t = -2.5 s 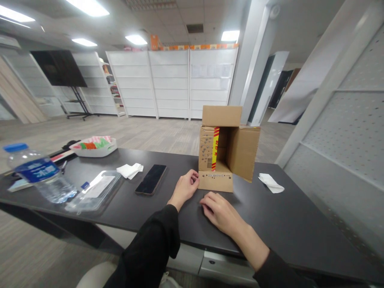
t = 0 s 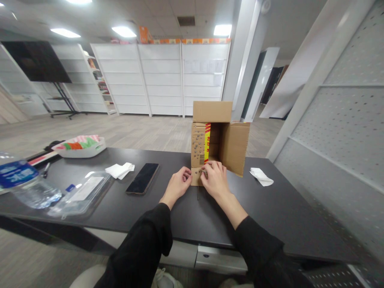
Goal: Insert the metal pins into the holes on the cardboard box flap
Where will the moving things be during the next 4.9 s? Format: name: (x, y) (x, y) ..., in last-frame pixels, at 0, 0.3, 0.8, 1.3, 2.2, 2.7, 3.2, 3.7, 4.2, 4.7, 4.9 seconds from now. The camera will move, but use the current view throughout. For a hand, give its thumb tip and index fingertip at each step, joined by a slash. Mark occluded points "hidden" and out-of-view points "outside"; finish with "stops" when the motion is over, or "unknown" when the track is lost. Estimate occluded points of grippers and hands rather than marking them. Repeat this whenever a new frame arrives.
thin metal pin: (200, 171) (200, 171) (200, 171) (200, 171) (202, 174) (203, 190) (201, 193) stops
right hand: (204, 173)/(202, 171) (204, 173)/(202, 172) (203, 174)/(201, 173) (203, 173)/(201, 173) (206, 176)/(204, 175) (206, 194)/(204, 197) (204, 200)/(201, 203) (204, 200)/(199, 202) (202, 199)/(198, 200) (206, 184)/(204, 186) (206, 175)/(205, 174)

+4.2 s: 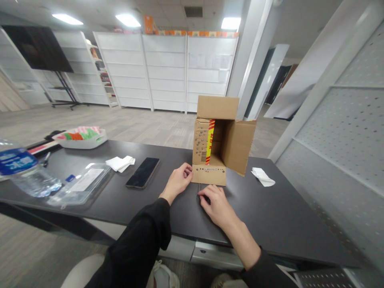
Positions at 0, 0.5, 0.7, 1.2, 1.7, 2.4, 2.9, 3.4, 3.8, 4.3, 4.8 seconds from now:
thin metal pin: (204, 170) (204, 170) (205, 169) (204, 169) (203, 169) (203, 169) (205, 171) (205, 188) (203, 190) stops
right hand: (202, 196)/(198, 197) (206, 182)/(205, 183) (208, 173)/(206, 171) (207, 171)/(205, 170) (206, 171)/(204, 171) (206, 170)/(205, 171) (207, 174)/(207, 174) (209, 193)/(207, 196) (209, 198)/(206, 200) stops

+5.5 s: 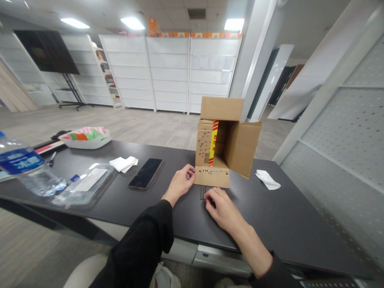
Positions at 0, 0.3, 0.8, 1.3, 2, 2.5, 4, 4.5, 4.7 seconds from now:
right hand: (209, 201)/(206, 203) (209, 201)/(206, 203) (209, 200)/(206, 203) (214, 180)/(212, 181) (212, 174)/(209, 171) (211, 173)/(208, 172) (209, 173)/(208, 173) stops

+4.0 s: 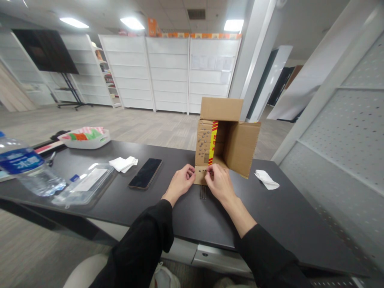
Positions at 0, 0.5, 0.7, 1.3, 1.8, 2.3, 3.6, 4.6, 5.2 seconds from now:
thin metal pin: (206, 171) (207, 171) (207, 171) (206, 171) (206, 171) (210, 179) (206, 192) stops
right hand: (209, 173)/(207, 173) (209, 176)/(205, 174) (209, 175)/(204, 173) (208, 173)/(204, 172) (207, 173)/(205, 171) (211, 180)/(209, 181) (209, 198)/(203, 199) (208, 199)/(203, 200) (208, 199)/(203, 196)

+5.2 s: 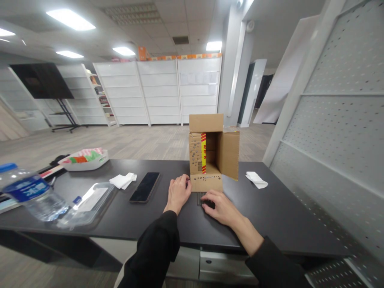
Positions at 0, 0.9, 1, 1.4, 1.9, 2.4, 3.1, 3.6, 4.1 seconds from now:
left hand: (188, 182)/(189, 182) (185, 181)/(186, 180) (186, 180)/(187, 180) (187, 180)/(189, 180) (193, 179)/(195, 176) (199, 173)/(201, 170) (197, 175)/(198, 173) (193, 172)/(194, 171) (192, 172)/(193, 170)
right hand: (205, 205)/(200, 202) (203, 196)/(203, 198) (204, 195)/(204, 197) (209, 188)/(207, 191) (209, 176)/(204, 174) (209, 175)/(203, 172) (210, 179)/(206, 177) (207, 180)/(204, 179) (206, 180)/(204, 179)

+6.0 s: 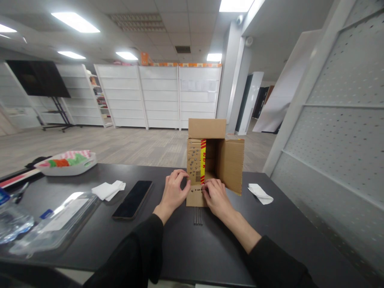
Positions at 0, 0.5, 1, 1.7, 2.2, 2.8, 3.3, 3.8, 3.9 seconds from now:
left hand: (188, 181)/(189, 178) (188, 182)/(189, 178) (189, 188)/(188, 180) stops

